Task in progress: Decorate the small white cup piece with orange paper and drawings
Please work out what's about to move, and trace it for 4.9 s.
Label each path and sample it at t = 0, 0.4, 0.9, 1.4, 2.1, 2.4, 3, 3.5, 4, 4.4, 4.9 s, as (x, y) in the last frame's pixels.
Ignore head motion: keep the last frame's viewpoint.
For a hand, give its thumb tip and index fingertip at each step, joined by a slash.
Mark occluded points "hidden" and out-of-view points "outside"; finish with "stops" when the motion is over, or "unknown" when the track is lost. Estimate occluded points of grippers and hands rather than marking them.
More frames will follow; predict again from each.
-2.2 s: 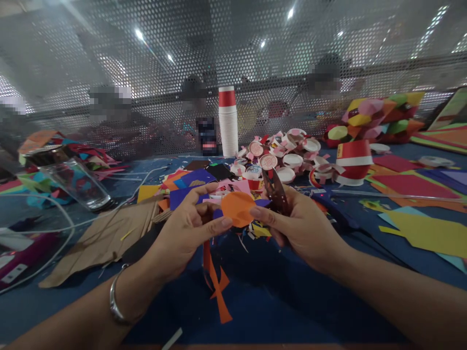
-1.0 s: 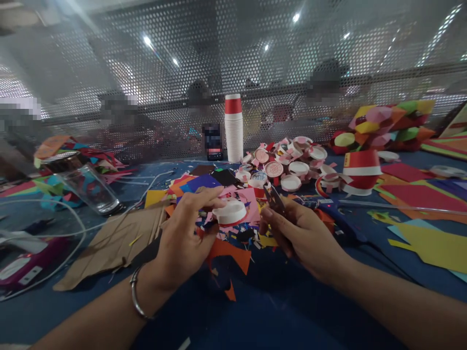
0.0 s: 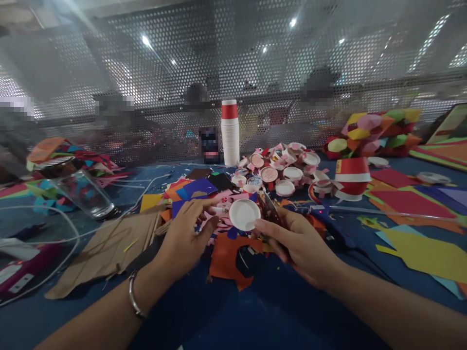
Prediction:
small white cup piece with orange face: (244, 214) (239, 223) (224, 209) (213, 199) (209, 216) (219, 236) (231, 242) (235, 243) stops
small dark red scissors: (269, 207) (264, 215) (259, 214) (256, 251) (259, 258) (257, 234) (249, 233) (250, 238) stops
left hand: (218, 214)/(220, 204) (238, 230)/(240, 224) (219, 216)/(220, 215) (209, 204)/(219, 207) (222, 221)/(220, 215) (235, 234)/(228, 227) (240, 243)/(235, 234) (244, 247)/(240, 239) stops
right hand: (252, 219)/(254, 224) (246, 227)/(250, 230) (254, 218)/(258, 237) (247, 259)/(251, 250) (252, 263)/(255, 258) (244, 240)/(252, 245) (246, 239)/(250, 244) (247, 243)/(252, 250) stops

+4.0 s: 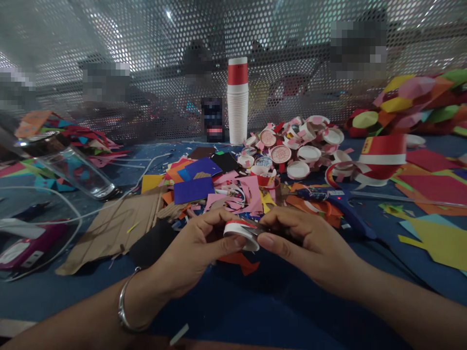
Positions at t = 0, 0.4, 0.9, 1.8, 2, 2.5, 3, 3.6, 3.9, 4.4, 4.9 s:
small white cup piece with orange face: (242, 234) (242, 235) (242, 236) (230, 226) (227, 228) (231, 229) (248, 249) (233, 222) (227, 217) (253, 266) (246, 256)
small dark red scissors: (256, 230) (257, 230) (258, 228) (267, 216) (266, 228) (270, 228) (265, 225) (275, 229) (268, 236) (274, 227) (299, 199)
orange paper scrap: (239, 261) (239, 261) (239, 261) (239, 261) (239, 261) (239, 261) (239, 261) (239, 261) (239, 261) (239, 261) (236, 249)
left hand: (251, 241)/(249, 231) (253, 240)/(248, 230) (253, 242)/(247, 232) (243, 227)/(233, 212) (237, 222)/(232, 209) (241, 221)/(229, 214) (262, 246)/(246, 229) (239, 221)/(228, 207) (232, 222)/(222, 195) (253, 246)/(252, 223) (240, 244)/(235, 226)
right hand: (255, 235)/(260, 245) (255, 234)/(260, 240) (255, 232)/(260, 241) (258, 219)/(267, 226) (263, 234)/(271, 230) (268, 231)/(276, 235) (260, 231)/(264, 238) (268, 232)/(270, 234) (271, 244)/(279, 246) (282, 226)/(287, 233) (312, 189)/(319, 201)

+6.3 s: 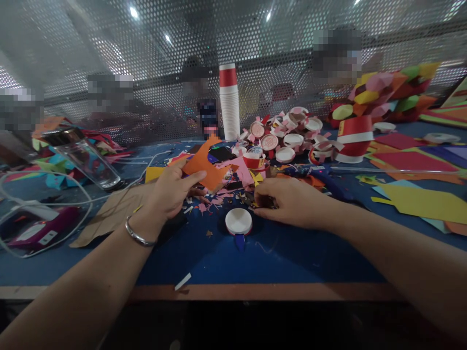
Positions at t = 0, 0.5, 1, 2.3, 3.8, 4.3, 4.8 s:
small dark red scissors: (261, 200) (268, 167) (250, 170) (245, 176) (251, 180) (246, 190) (249, 181)
orange paper scrap: (207, 165) (196, 159) (209, 168) (226, 179) (225, 185) (226, 188) (234, 190)
left hand: (209, 173)/(206, 165) (200, 166)/(199, 162) (210, 173)/(212, 171) (227, 180)/(230, 184) (227, 179)/(219, 181) (229, 182)/(222, 180) (235, 182)/(240, 198)
right hand: (259, 209)/(263, 208) (271, 171)/(271, 178) (253, 170)/(261, 181) (244, 174)/(256, 190) (238, 194)/(249, 183) (245, 203)/(242, 193) (242, 190)/(246, 192)

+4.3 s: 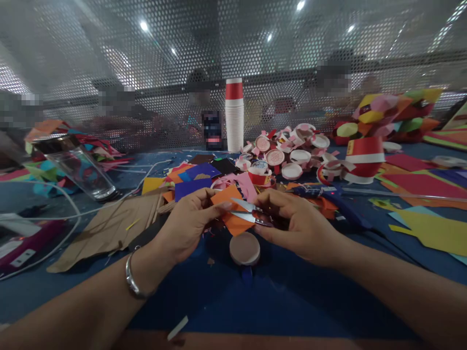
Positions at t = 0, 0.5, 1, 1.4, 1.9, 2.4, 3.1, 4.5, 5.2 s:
small dark red scissors: (256, 214) (260, 204) (264, 205) (266, 209) (265, 209) (260, 207) (262, 203) (261, 199) (261, 206)
orange paper scrap: (234, 210) (244, 215) (240, 213) (240, 214) (240, 218) (240, 221) (240, 216) (249, 224) (248, 222)
left hand: (237, 204)/(228, 200) (245, 206)/(249, 223) (248, 222)/(249, 230) (248, 217)/(244, 240) (248, 220)/(246, 235) (250, 222)/(247, 243) (248, 226)/(244, 226) (249, 216)/(242, 222) (250, 217)/(236, 213)
right hand: (255, 229)/(251, 217) (252, 214)/(255, 216) (246, 216)/(260, 216) (246, 219)/(258, 220) (244, 224)/(256, 213) (245, 224)/(259, 224) (250, 218)/(262, 222) (246, 216)/(261, 218) (246, 225)/(257, 222)

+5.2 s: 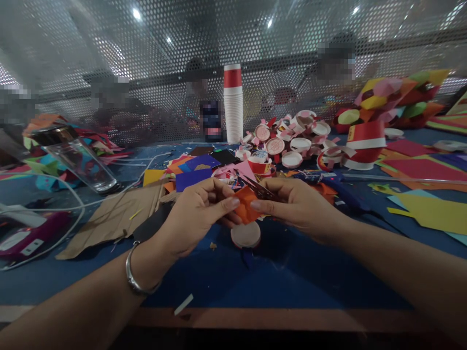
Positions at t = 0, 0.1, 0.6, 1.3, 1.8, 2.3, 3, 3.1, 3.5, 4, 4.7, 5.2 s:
small dark red scissors: (260, 190) (260, 190) (271, 177) (257, 199) (258, 192) (261, 193) (259, 188) (259, 187) (261, 191) (260, 196) stops
orange paper scrap: (247, 205) (249, 211) (234, 191) (239, 200) (243, 205) (243, 203) (245, 203) (244, 202) (241, 200) (234, 196) (235, 200) (238, 205)
left hand: (249, 200)/(236, 197) (257, 215)/(244, 203) (245, 198)/(235, 193) (247, 206)/(242, 194) (244, 205)/(254, 205) (251, 211)/(255, 208) (255, 211)/(256, 210) (255, 210)/(254, 210) (252, 207)/(251, 205) (242, 195)/(245, 196) (246, 201)/(249, 202) (248, 214)/(253, 204)
right hand: (245, 208)/(256, 206) (245, 209)/(256, 208) (254, 192)/(258, 187) (249, 208)/(251, 205) (248, 204)/(255, 203) (248, 202)/(253, 202) (247, 203)/(252, 196) (248, 200)/(251, 193) (249, 199)/(251, 194) (248, 204)/(252, 203) (247, 200)/(251, 205) (247, 199)/(250, 204)

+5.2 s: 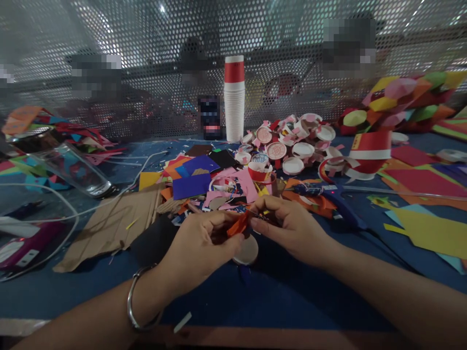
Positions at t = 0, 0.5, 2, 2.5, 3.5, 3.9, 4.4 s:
small dark red scissors: (260, 216) (263, 214) (254, 208) (253, 216) (263, 219) stops
orange paper scrap: (239, 225) (239, 222) (221, 204) (215, 202) (224, 210) (223, 209) (227, 214)
left hand: (249, 237)/(254, 224) (252, 231)/(254, 227) (231, 203)/(222, 201) (219, 201)/(218, 197) (235, 209)/(225, 205) (238, 213)/(221, 198) (242, 218)/(220, 200)
right hand: (248, 219)/(250, 222) (250, 221)/(253, 221) (248, 213)/(253, 221) (246, 209)/(256, 229) (253, 204)/(261, 226) (255, 206)/(252, 230) (253, 210)/(256, 233)

